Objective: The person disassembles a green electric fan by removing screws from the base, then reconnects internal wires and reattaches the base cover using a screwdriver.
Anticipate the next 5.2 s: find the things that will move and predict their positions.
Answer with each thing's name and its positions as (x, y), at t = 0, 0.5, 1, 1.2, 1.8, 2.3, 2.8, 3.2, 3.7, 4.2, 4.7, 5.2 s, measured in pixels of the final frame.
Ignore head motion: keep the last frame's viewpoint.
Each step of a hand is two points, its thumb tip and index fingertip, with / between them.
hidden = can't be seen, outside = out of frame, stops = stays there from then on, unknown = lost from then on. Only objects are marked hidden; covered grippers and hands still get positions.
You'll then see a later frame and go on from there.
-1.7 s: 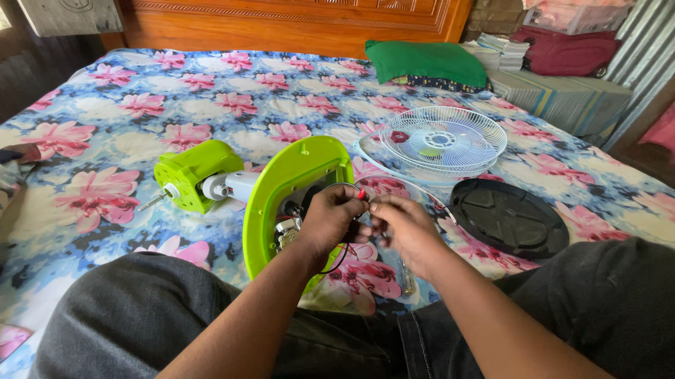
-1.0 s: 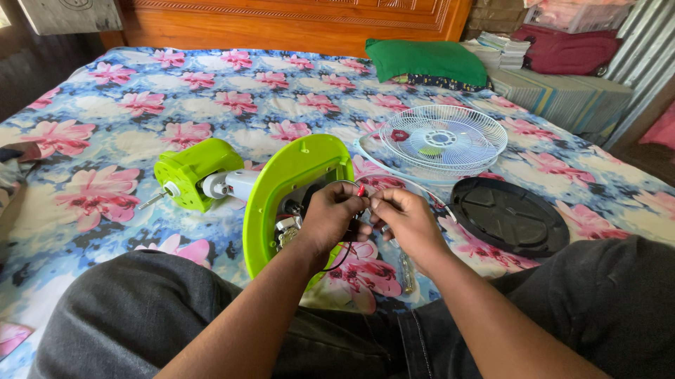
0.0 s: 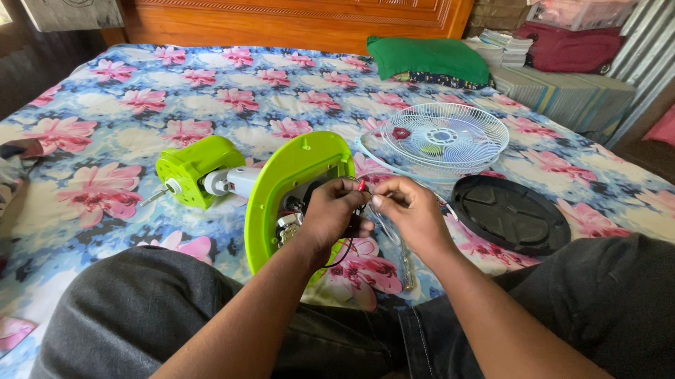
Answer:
fan wires with red connector: (361, 188) (329, 230) (326, 247) (323, 246) (317, 244) (323, 236) (322, 238) (320, 237) (318, 241) (325, 239) (322, 234) (359, 237)
white power cord: (432, 193) (432, 193) (432, 193) (432, 193) (432, 193) (432, 193) (432, 193) (432, 193) (432, 193) (432, 193) (432, 193) (419, 182)
left hand: (364, 195)/(363, 195) (412, 240)/(381, 199) (398, 306)/(385, 278) (394, 308)/(383, 283) (391, 327)/(379, 290) (386, 317)/(374, 289) (386, 321)/(376, 298) (383, 327)/(376, 297) (380, 330)/(375, 297) (392, 312)/(382, 290) (358, 280)/(349, 270) (377, 250)/(369, 243)
right hand: (377, 200)/(377, 195) (385, 226)/(376, 225) (346, 237)/(342, 235) (337, 242)/(341, 242) (332, 264)/(337, 257) (328, 200)/(325, 199) (320, 202)/(314, 204) (328, 192)/(325, 193) (303, 192)/(294, 193) (372, 237)/(374, 242) (401, 211)/(402, 213) (372, 227)/(367, 234)

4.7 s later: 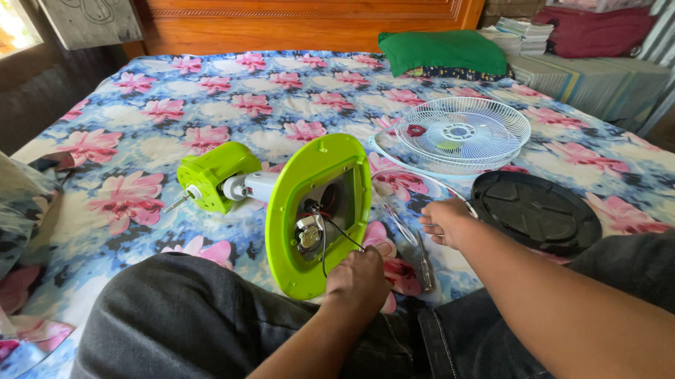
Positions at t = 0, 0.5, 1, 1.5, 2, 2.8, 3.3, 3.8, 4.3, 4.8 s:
black round base cover: (536, 212) (536, 212) (536, 212) (536, 212) (536, 212) (536, 212) (539, 205) (510, 218) (509, 227) (484, 226)
fan wires with red connector: (343, 236) (380, 238) (404, 208) (397, 202) (390, 196) (379, 183) (377, 187) (371, 188) stops
white power cord: (439, 183) (440, 183) (442, 179) (451, 171) (463, 169) (482, 176) (436, 176) stops
left hand: (380, 281)/(370, 271) (399, 252)/(390, 245) (391, 229)/(397, 183) (381, 214)/(392, 175) (384, 201)/(380, 198) (387, 184)/(383, 195) stops
right hand: (421, 211)/(423, 213) (392, 228)/(388, 235) (397, 194)/(393, 197) (399, 182)/(398, 188) (408, 175)/(408, 175) (434, 193)/(432, 194) (459, 199)/(465, 201) (463, 226)/(470, 225) (540, 223)/(569, 219) (520, 220)/(543, 220)

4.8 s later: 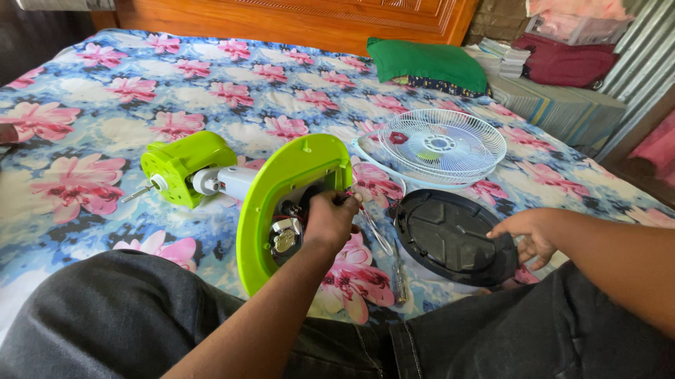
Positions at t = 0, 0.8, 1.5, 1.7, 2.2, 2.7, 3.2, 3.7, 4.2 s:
black round base cover: (456, 237) (498, 196) (538, 210) (525, 208) (515, 203) (512, 205) (494, 154) (465, 157) (486, 194)
fan wires with red connector: (347, 195) (346, 196) (351, 195) (351, 195) (350, 196) (357, 203) (315, 226) stops
left hand: (361, 195)/(356, 204) (360, 196)/(356, 204) (363, 196)/(358, 203) (362, 196)/(356, 202) (362, 196)/(358, 204) (369, 208)/(359, 208) (416, 233)/(381, 212) (389, 209)/(371, 190) (385, 216)/(380, 178)
right hand: (491, 235)/(511, 236) (553, 173)/(543, 187) (577, 168)/(569, 180) (550, 180)/(554, 174) (537, 176)/(531, 161) (522, 174)/(520, 165) (543, 135)/(528, 132) (554, 117)/(507, 120) (540, 159)/(524, 162)

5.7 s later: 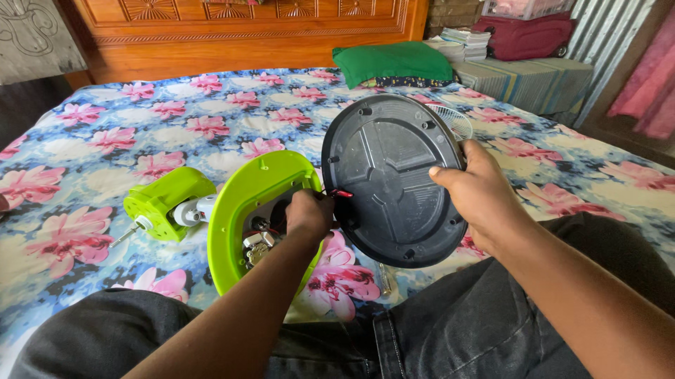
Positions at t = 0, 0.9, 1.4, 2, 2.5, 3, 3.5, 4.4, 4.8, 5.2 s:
green fan body: (245, 216) (245, 216) (245, 216) (245, 216) (212, 212) (204, 212) (185, 225) (177, 229) stops
black round base cover: (393, 181) (382, 206) (357, 220) (293, 223) (294, 231) (277, 235) (271, 236) stops
fan wires with red connector: (335, 194) (321, 201) (331, 209) hidden hidden hidden hidden hidden hidden hidden
left hand: (330, 200)/(328, 206) (330, 201)/(318, 204) (327, 202)/(331, 206) (274, 207)/(244, 183) (263, 211)/(234, 189) (192, 221)/(178, 194) (235, 271)/(192, 268) (233, 287)/(203, 278) (233, 287)/(210, 276) (235, 283)/(213, 271)
right hand: (433, 169)/(436, 153) (403, 211)/(413, 192) (355, 245)/(376, 217) (292, 288)/(295, 237) (329, 195)/(325, 201) (320, 195)/(319, 197) (317, 198)/(317, 198) stops

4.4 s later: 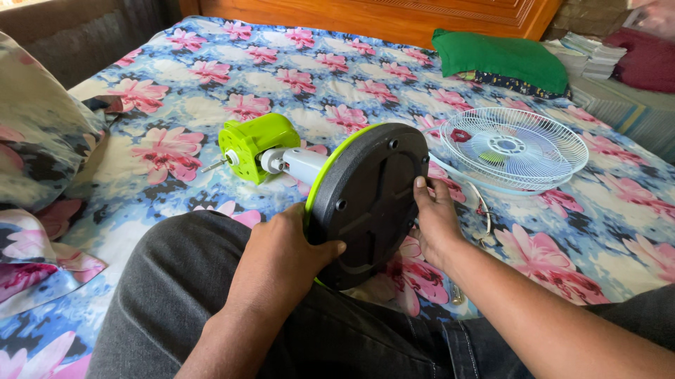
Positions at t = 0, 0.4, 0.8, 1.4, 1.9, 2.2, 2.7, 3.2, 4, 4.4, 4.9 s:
green fan body: (314, 173) (316, 173) (315, 173) (321, 172) (324, 169) (324, 170) (302, 153) (251, 213) (245, 55) (296, 75) (319, 140)
black round base cover: (369, 205) (369, 205) (370, 204) (372, 205) (373, 201) (371, 203) (361, 183) (325, 99) (348, 126) (368, 139) (374, 175)
left hand: (341, 245)/(309, 226) (341, 245)/(315, 227) (345, 242)/(321, 223) (352, 241)/(312, 227) (352, 231)/(314, 220) (351, 229)/(313, 221) (324, 182)/(296, 186) (201, 43)/(213, 25) (281, 59)/(273, 64) (330, 107)/(297, 108) (348, 159)/(312, 150)
right hand: (419, 179)/(416, 176) (418, 181)/(415, 180) (419, 181)/(416, 180) (418, 183)/(416, 174) (422, 179)/(420, 171) (418, 183)/(417, 177) (419, 166)/(402, 165) (414, 94)/(391, 96) (424, 115)/(404, 110) (435, 127)/(418, 119) (463, 171)/(452, 161)

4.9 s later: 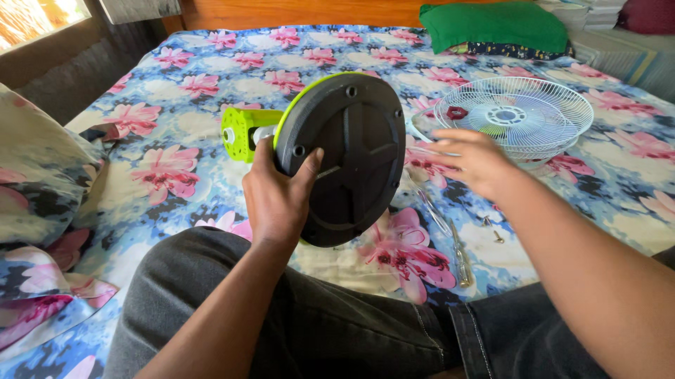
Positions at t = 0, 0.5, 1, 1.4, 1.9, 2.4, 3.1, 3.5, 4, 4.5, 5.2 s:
green fan body: (274, 137) (284, 143) (279, 147) (280, 148) (282, 148) (279, 152) (274, 154) stops
black round base cover: (348, 163) (347, 172) (345, 177) (345, 174) (344, 174) (342, 175) (338, 179) (336, 176) (336, 177) stops
clear-handled screwdriver: (462, 260) (462, 260) (462, 260) (462, 260) (462, 260) (462, 260) (462, 260) (462, 260) (462, 260) (387, 159) (341, 189)
small metal screw: (486, 221) (486, 221) (485, 221) (386, 178) (352, 175) (306, 171) (309, 165) (310, 164) hidden hidden (314, 159)
left hand: (318, 152)/(284, 147) (324, 162)/(291, 158) (326, 184)/(299, 159) (325, 181)/(309, 159) (328, 181)/(309, 158) (324, 190)/(313, 159) (321, 193)/(310, 160) (322, 193)/(306, 159) (310, 166)/(296, 160) stops
right hand: (448, 146)/(435, 137) (504, 214)/(492, 209) (478, 211)/(485, 214) (395, 191)/(397, 188) (453, 172)/(451, 175) (320, 174)/(316, 168) (317, 167)/(317, 161) (315, 162)/(324, 168) (456, 242)/(464, 246) (412, 183)/(412, 174) (357, 202)/(359, 185)

